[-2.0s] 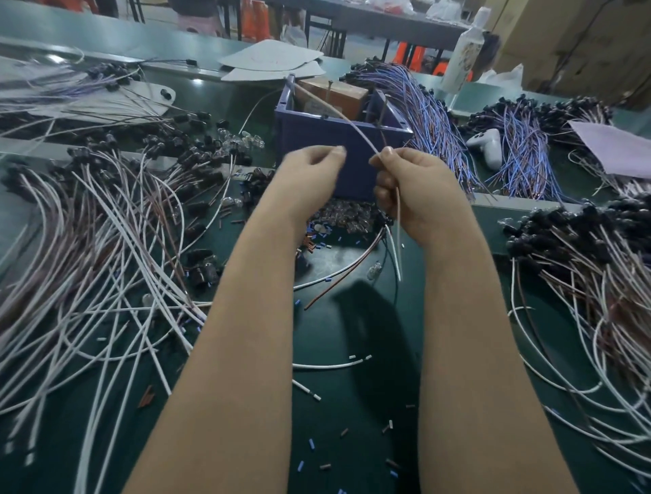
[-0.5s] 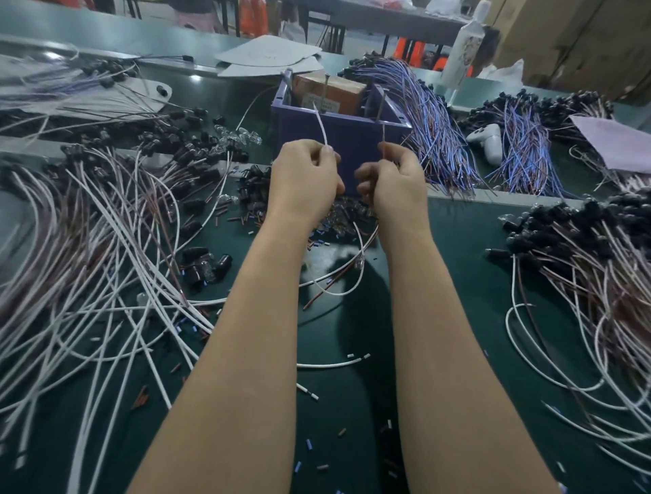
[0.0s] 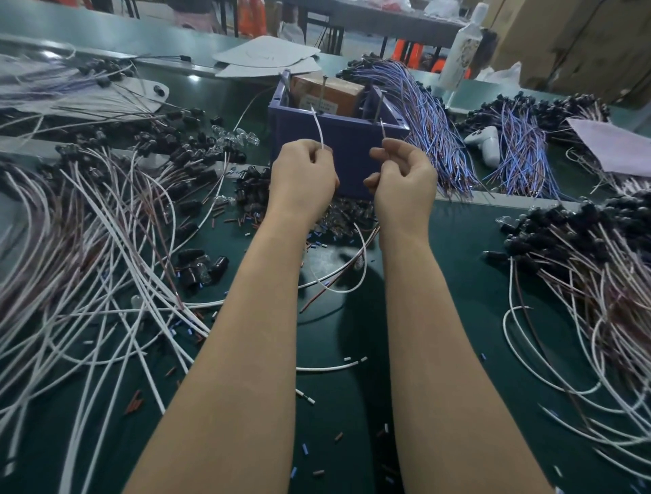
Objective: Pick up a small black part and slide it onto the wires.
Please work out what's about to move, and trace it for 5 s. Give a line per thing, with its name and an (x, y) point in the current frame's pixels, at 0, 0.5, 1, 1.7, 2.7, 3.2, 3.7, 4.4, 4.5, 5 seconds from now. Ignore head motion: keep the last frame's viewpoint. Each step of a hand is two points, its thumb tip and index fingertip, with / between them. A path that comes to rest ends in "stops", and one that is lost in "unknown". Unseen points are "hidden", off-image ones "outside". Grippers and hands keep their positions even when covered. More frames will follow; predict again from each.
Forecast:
white and brown wire pair with black socket: (363, 244) (364, 243) (355, 276) (332, 249) (332, 223) (321, 231) (334, 221) (332, 234) (331, 237) (333, 226)
small clear bulb: hidden hidden hidden hidden hidden hidden (343, 148) (367, 134) (370, 133) hidden
left hand: (319, 148)/(338, 159) (322, 152)/(337, 151) (280, 165)/(276, 164) (346, 196)/(345, 192) (345, 178)/(359, 164) (336, 189)/(361, 175) (333, 166)/(334, 141) (345, 154)/(351, 158) (348, 156)/(351, 159) (345, 175)/(353, 160)
right hand: (390, 168)/(382, 146) (386, 161)/(374, 141) (339, 220)/(354, 225) (341, 177)/(338, 179) (346, 184)/(344, 186) (338, 191)/(338, 194) (344, 161)/(335, 150) (350, 140)/(358, 145) (353, 137)/(361, 142) (347, 160)/(355, 161)

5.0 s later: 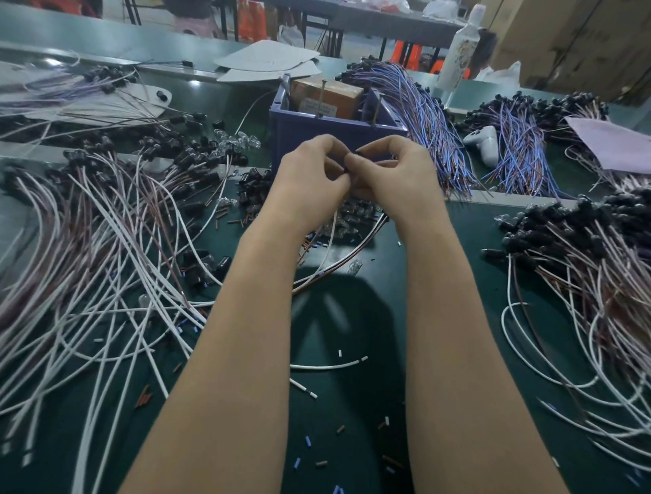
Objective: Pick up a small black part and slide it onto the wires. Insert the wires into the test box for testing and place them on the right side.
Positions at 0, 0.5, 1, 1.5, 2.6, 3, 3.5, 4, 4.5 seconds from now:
white and brown wire pair with black socket: (334, 224) (330, 214) (321, 223) (319, 227) (349, 166) (346, 171) (382, 136) (335, 163) (353, 233)
small clear bulb: hidden hidden (360, 143) (354, 152) hidden hidden hidden hidden (324, 343)
left hand: (345, 174)/(353, 159) (343, 171)/(348, 156) (337, 173)/(348, 159) (341, 169)/(354, 155) (345, 169)/(354, 162) (339, 173)/(347, 168) (371, 129)/(369, 194) (350, 161)/(357, 191) (362, 215)/(362, 232)
right hand: (346, 160)/(354, 161) (330, 237)/(337, 234) (364, 151)/(362, 141) (360, 148)/(353, 141) (359, 163)/(352, 156) (353, 163)/(356, 166) (414, 120)/(415, 134) (377, 131)/(358, 155) (340, 170)/(335, 187)

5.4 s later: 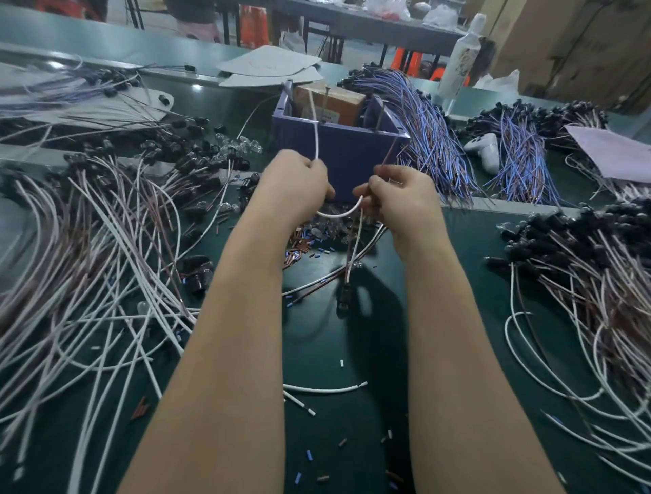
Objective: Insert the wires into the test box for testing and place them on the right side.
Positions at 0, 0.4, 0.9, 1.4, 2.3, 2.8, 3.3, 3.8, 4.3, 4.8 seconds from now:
white and brown wire pair with black socket: (356, 209) (365, 215) (368, 217) (364, 217) (366, 217) (370, 223) (371, 221) (337, 211) (294, 176) (322, 220)
small clear bulb: (343, 312) (341, 306) (341, 298) (340, 294) (340, 289) (341, 291) (340, 291) (323, 290) (364, 168) hidden
left hand: (314, 160)/(334, 196) (327, 183)/(340, 219) (333, 185)/(342, 223) (331, 187)/(342, 225) (338, 181)/(345, 221) (342, 181)/(348, 221) (337, 181)/(336, 217) (335, 156)/(343, 186) (257, 161)/(262, 154) (260, 127)/(156, 99)
right hand: (374, 181)/(374, 173) (380, 169)/(384, 155) (387, 168)/(387, 154) (387, 169)/(383, 153) (385, 170)/(378, 148) (385, 169)/(376, 149) (383, 171)/(372, 152) (361, 159)/(345, 155) (351, 173)/(336, 178) (396, 175)/(379, 195)

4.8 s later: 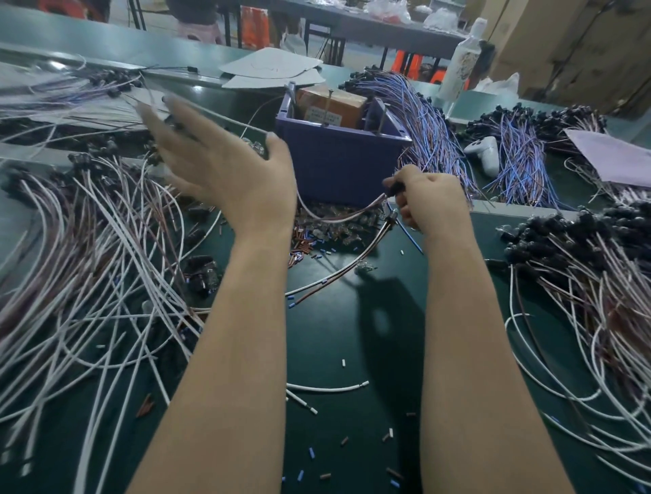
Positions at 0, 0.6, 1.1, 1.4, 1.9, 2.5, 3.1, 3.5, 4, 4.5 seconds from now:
white and brown wire pair with black socket: (325, 220) (269, 191) (264, 186) (268, 189) (259, 186) (263, 170) (263, 175) (266, 179) (265, 191) (261, 202)
small clear bulb: (366, 268) (366, 268) (366, 268) (366, 268) hidden hidden (371, 160) (365, 164) hidden hidden
left hand: (266, 129)/(164, 100) (371, 192)/(372, 190) (366, 189)/(364, 191) (362, 183)/(363, 187) (348, 168)/(354, 160) (339, 171)/(348, 156) (354, 171)/(351, 160) (360, 176)/(358, 166) (371, 176)/(369, 170) (370, 174)/(365, 173)
right hand: (399, 176)/(382, 197) (373, 172)/(382, 188) (366, 176)/(380, 194) (367, 165)/(366, 189) (388, 194)/(382, 198) (353, 256)/(361, 261) (377, 145)/(381, 148) (367, 147)/(372, 153) (375, 151)/(380, 158) (373, 158)/(371, 165)

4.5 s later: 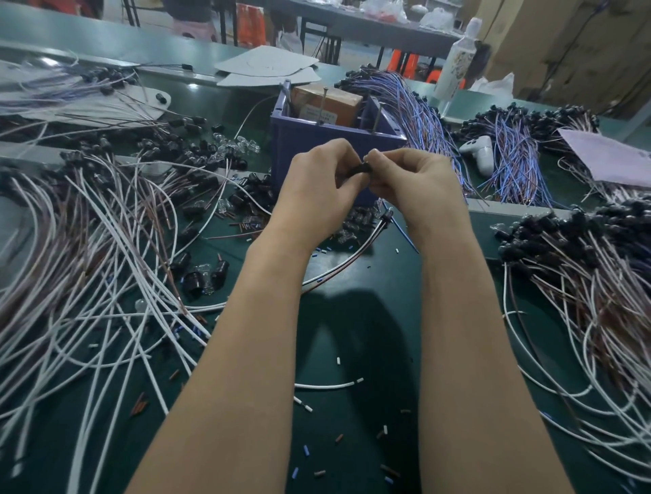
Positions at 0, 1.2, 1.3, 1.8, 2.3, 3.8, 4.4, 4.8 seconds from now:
white and brown wire pair with black socket: (254, 202) (256, 205) (250, 205) (240, 201) (240, 205) (254, 167) (257, 167) (254, 186)
left hand: (364, 173)/(359, 172) (354, 182)/(353, 177) (359, 185)/(357, 184) (358, 183)/(359, 185) (352, 186)/(353, 195) (338, 165)/(344, 147) (336, 163)/(342, 143) (343, 163)/(355, 150)
right hand: (367, 157)/(365, 165) (359, 157)/(355, 162) (358, 159)/(354, 166) (360, 157)/(353, 169) (353, 157)/(352, 168) (365, 157)/(369, 146) (361, 142)/(355, 128) (367, 143)/(360, 138)

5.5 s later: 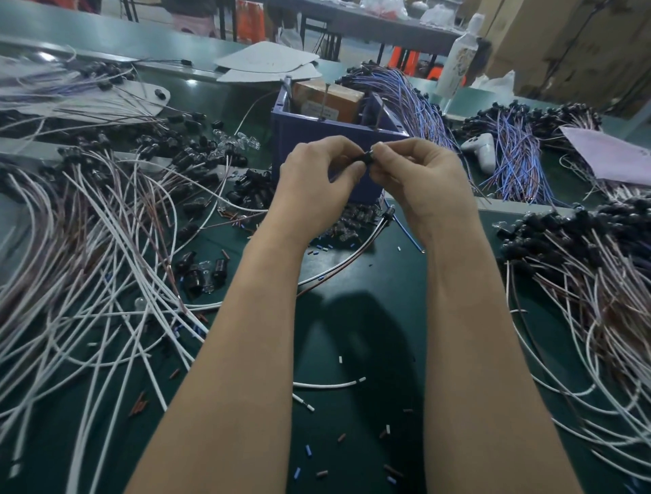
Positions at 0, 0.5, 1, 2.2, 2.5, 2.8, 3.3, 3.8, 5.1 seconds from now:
white and brown wire pair with black socket: (249, 209) (255, 214) (271, 188) (352, 224) (333, 246) (356, 256) (363, 223) (363, 222) (367, 216)
small clear bulb: (371, 155) (367, 162) hidden (294, 370) (297, 394) (320, 342) (323, 290) (329, 286) hidden
left hand: (361, 161)/(366, 155) (357, 169)/(360, 163) (377, 150)/(364, 183) (318, 125)/(335, 150) (294, 77)/(308, 91) (321, 150)/(325, 189) (305, 156)/(330, 182) (320, 170)/(342, 181) (323, 173)/(347, 177)
right hand: (373, 149)/(377, 154) (384, 154)/(369, 163) (397, 146)/(396, 157) (335, 201)/(330, 200) (332, 247)/(325, 254) (351, 194)/(338, 204) (383, 173)/(382, 165) (385, 172)/(375, 156) (390, 170)/(375, 151)

